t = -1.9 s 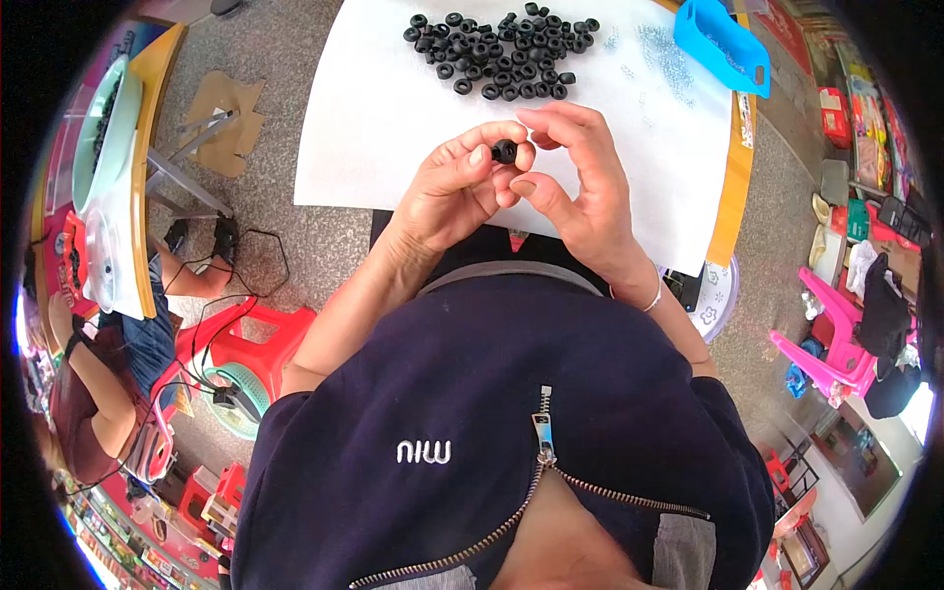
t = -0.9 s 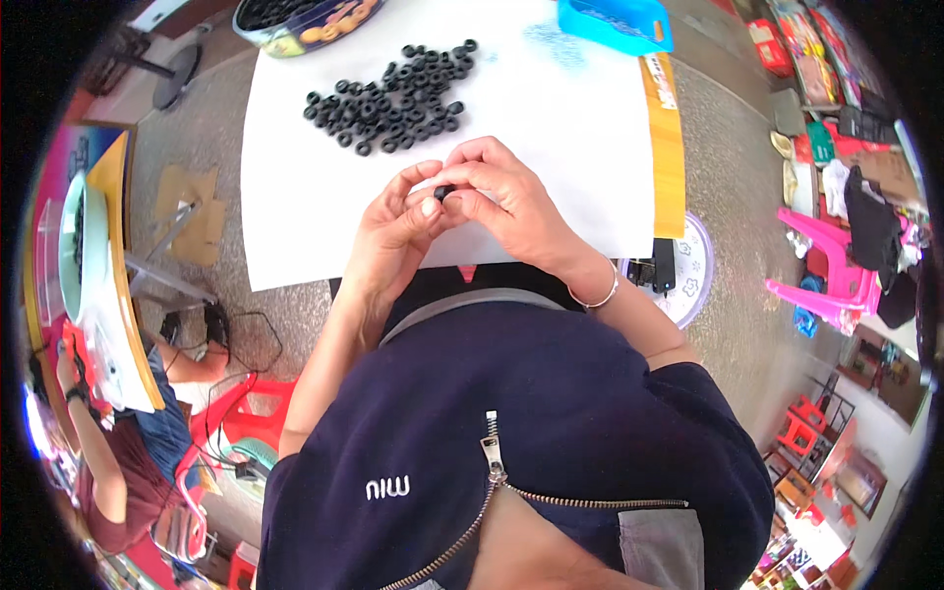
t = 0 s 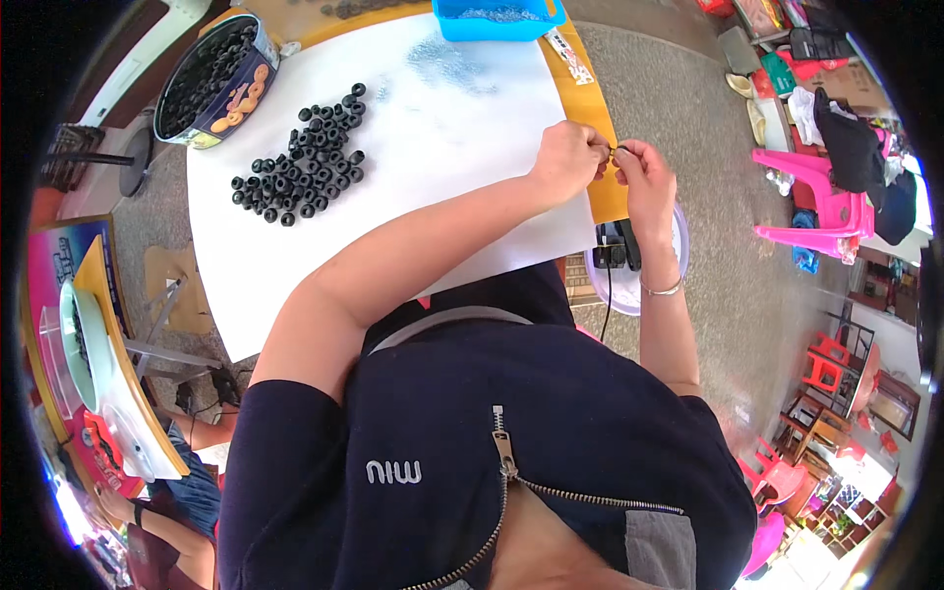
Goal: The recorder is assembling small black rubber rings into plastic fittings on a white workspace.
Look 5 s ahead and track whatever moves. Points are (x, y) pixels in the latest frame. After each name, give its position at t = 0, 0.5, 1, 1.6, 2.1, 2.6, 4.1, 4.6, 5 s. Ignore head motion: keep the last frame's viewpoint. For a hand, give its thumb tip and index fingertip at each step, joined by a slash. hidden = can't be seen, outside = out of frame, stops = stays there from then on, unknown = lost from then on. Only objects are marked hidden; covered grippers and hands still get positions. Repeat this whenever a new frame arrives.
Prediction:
black rubber ring: (617, 153) (581, 138) (429, 172) (423, 170) (430, 161) (402, 209) (354, 226) (353, 228) (350, 234)
small black plastic fitting: hidden hidden (418, 171) (403, 172) (386, 176) (386, 177) (358, 211) (356, 220) (358, 229)
left hand: (604, 150)/(604, 155) (562, 133)/(563, 133) (415, 173)/(419, 168) (399, 176)/(398, 168) (380, 185)/(377, 168) (385, 206)/(400, 198) (339, 234)/(354, 211) stops
right hand: (620, 154)/(618, 150) (580, 144)/(577, 130) (433, 182)/(427, 170) (429, 179)/(421, 166) (440, 168)/(427, 155) (421, 202)/(404, 191) (370, 211)/(359, 202) (367, 219)/(356, 211) (370, 234)/(352, 223)

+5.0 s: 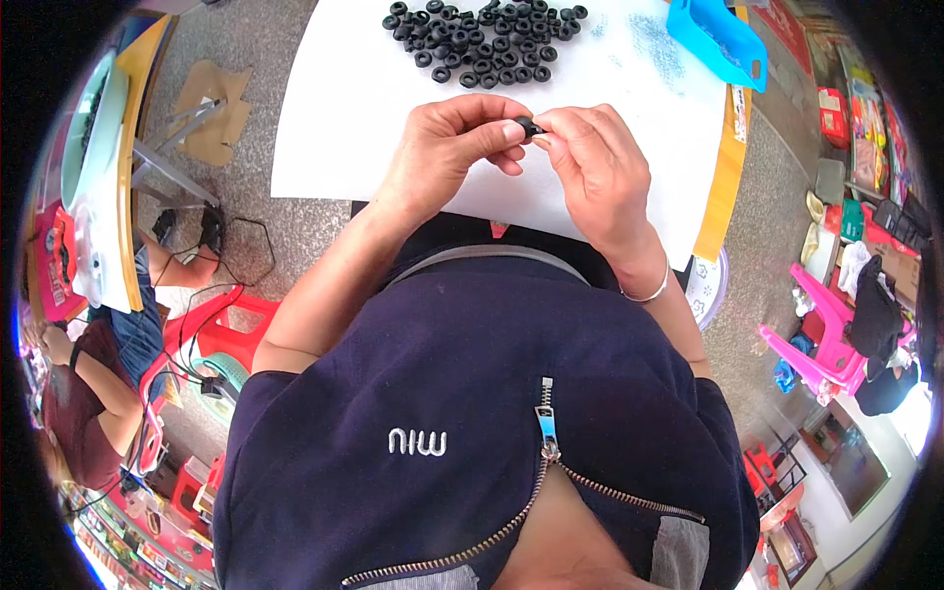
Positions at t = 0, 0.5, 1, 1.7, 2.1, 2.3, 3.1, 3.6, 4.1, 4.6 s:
black rubber ring: (524, 128) hidden hidden (521, 126) (511, 115) (510, 110) (647, 150) (727, 199) (719, 197) hidden
left hand: (515, 126)/(525, 115) (526, 133)/(538, 124) (524, 136)/(541, 143) (502, 113)/(528, 117) (490, 106)/(521, 106) (485, 99)/(519, 101) (641, 142)/(640, 148) (720, 192)/(718, 192) (713, 185)/(718, 179) (628, 206)/(645, 200)
right hand: (546, 142)/(547, 121) (534, 144)/(536, 126) (514, 134)/(504, 115) (525, 138)/(517, 110) (540, 128)/(539, 106) (544, 123)/(544, 101) (650, 159)/(645, 142) (729, 202)/(725, 192) (712, 198)/(718, 196) (707, 196)/(715, 201)

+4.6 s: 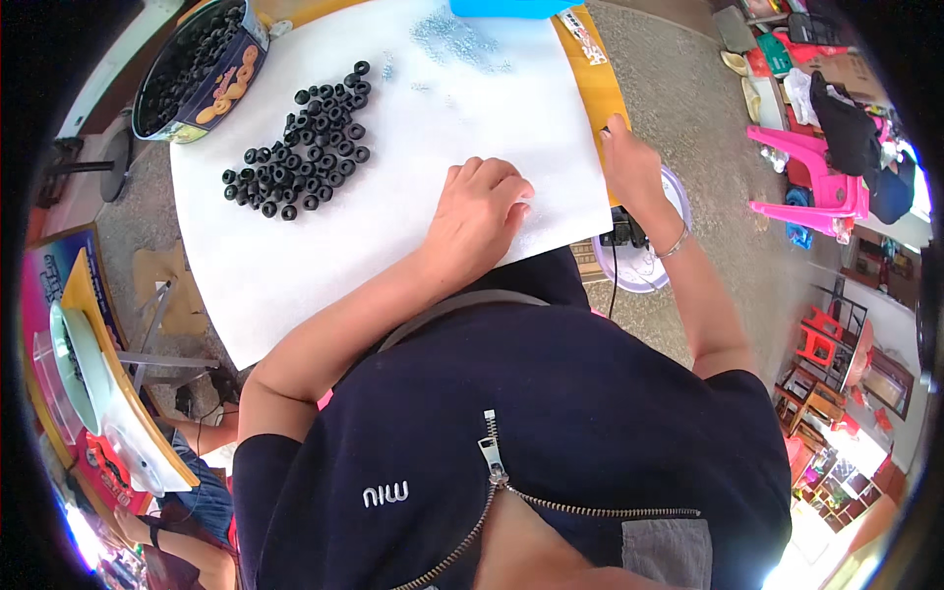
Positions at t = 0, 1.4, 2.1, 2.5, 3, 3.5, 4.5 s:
black rubber ring: hidden hidden hidden hidden (375, 120) (378, 195) (353, 218)
left hand: (516, 209)/(526, 194) (511, 208)/(519, 200) (443, 240)/(444, 229) (400, 236)/(404, 226) (369, 220)/(382, 206) (365, 202)/(373, 181) (342, 223)/(357, 201)
right hand: (603, 137)/(613, 137) (610, 120)/(607, 125) outside (379, 97)/(365, 85) (381, 133)/(374, 116) (392, 203)/(375, 189) (434, 158)/(435, 154)

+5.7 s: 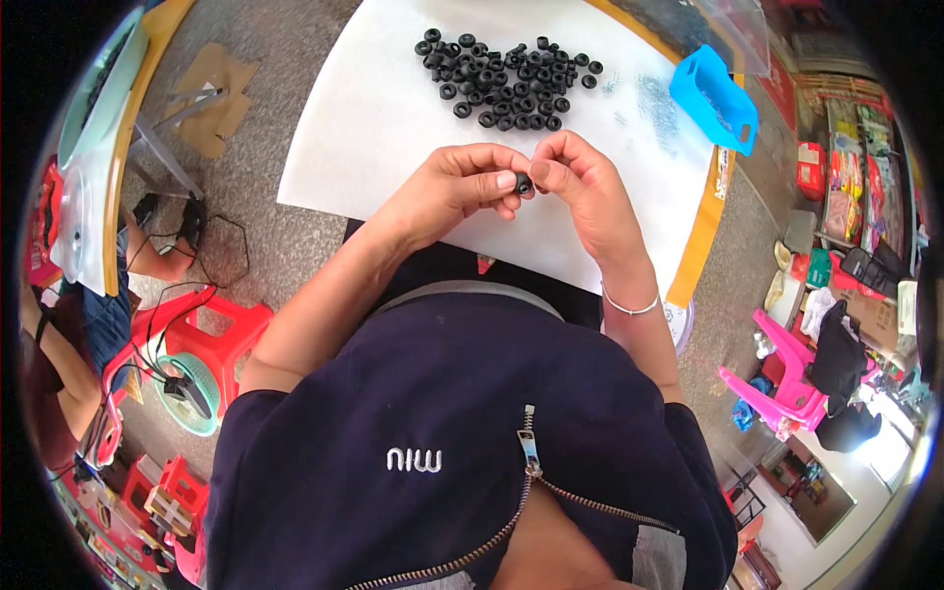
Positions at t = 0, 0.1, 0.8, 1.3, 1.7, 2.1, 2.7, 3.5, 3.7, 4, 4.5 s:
black rubber ring: (521, 183) (516, 172) (506, 156) (504, 153) (508, 151) (511, 155) (513, 159) (515, 172) (515, 175) (517, 171) (508, 162)
small black plastic fitting: hidden hidden (569, 77) (573, 80) (528, 149) (535, 153) (521, 160) hidden hidden hidden hidden
left hand: (513, 174)/(530, 173) (505, 164)/(525, 161) (494, 149)/(513, 147) (492, 146)/(512, 142) (496, 146)/(517, 141) (499, 150)/(519, 147) (506, 155)/(517, 151) (516, 179)/(525, 172) (509, 169)/(526, 167) (510, 163)/(532, 171) (493, 146)/(528, 158)
right hand: (532, 168)/(537, 167) (546, 148)/(544, 149) (570, 88)/(572, 76) (574, 90)/(571, 79) (539, 156)/(535, 141) (543, 161)/(539, 147) (533, 171)/(532, 154) (521, 191)/(520, 170) (523, 190)/(525, 168) (510, 190)/(514, 154) (529, 178)/(528, 149)

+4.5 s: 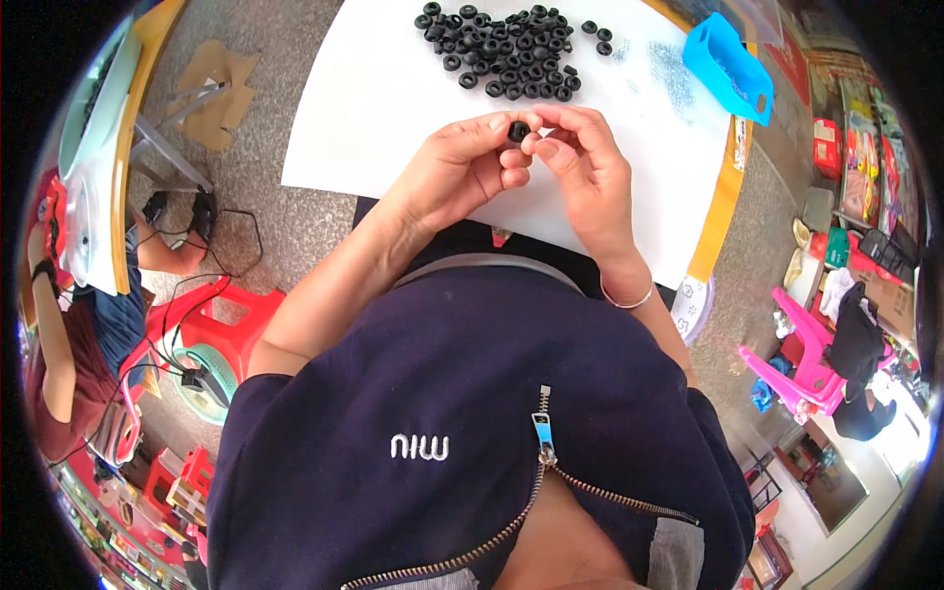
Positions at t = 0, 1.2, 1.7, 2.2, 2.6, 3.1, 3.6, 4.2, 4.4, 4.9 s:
black rubber ring: (518, 131) (523, 129) (517, 121) (528, 125) (534, 125) (717, 186) hidden hidden hidden hidden
left hand: (501, 115)/(538, 126) (509, 128)/(525, 121) (506, 122)/(517, 115) (511, 132)/(520, 117) (520, 136)/(527, 123) (400, 66)/(409, 58) (348, 59)/(322, 61) (342, 62)/(321, 67) (349, 60)/(328, 66) (352, 59)/(330, 62)
right hand: (540, 146)/(538, 117) (531, 140)/(528, 120) (527, 141)/(529, 121) (535, 136)/(535, 120) (544, 134)/(539, 118) (714, 193)/(713, 183) (713, 205)/(717, 204) (706, 204)/(711, 205) (705, 204)/(711, 203) (711, 197)/(718, 198)

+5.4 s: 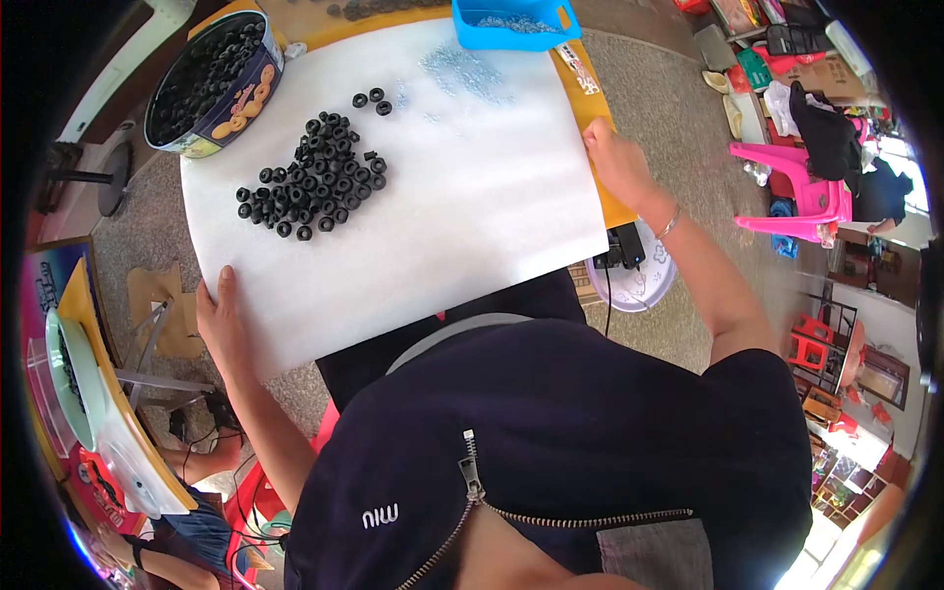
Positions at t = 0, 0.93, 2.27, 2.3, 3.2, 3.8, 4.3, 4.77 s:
black rubber ring: (383, 108) (383, 108) (374, 210) (376, 211) (377, 219) (380, 207) (394, 205) (392, 211)
left hand: (225, 266)/(220, 271) (228, 262)/(220, 268) (338, 225)/(362, 206) (338, 227)/(362, 208) (346, 228)/(368, 212) (347, 225)/(371, 207) (360, 226)/(376, 210) (363, 224)/(381, 212)
right hand: (586, 137)/(594, 136) (399, 73)/(397, 67) (480, 178)/(474, 163) (485, 179)/(480, 163) (466, 152)/(466, 134) (452, 149)/(445, 143) (386, 217)/(384, 214) (404, 177)/(399, 169)

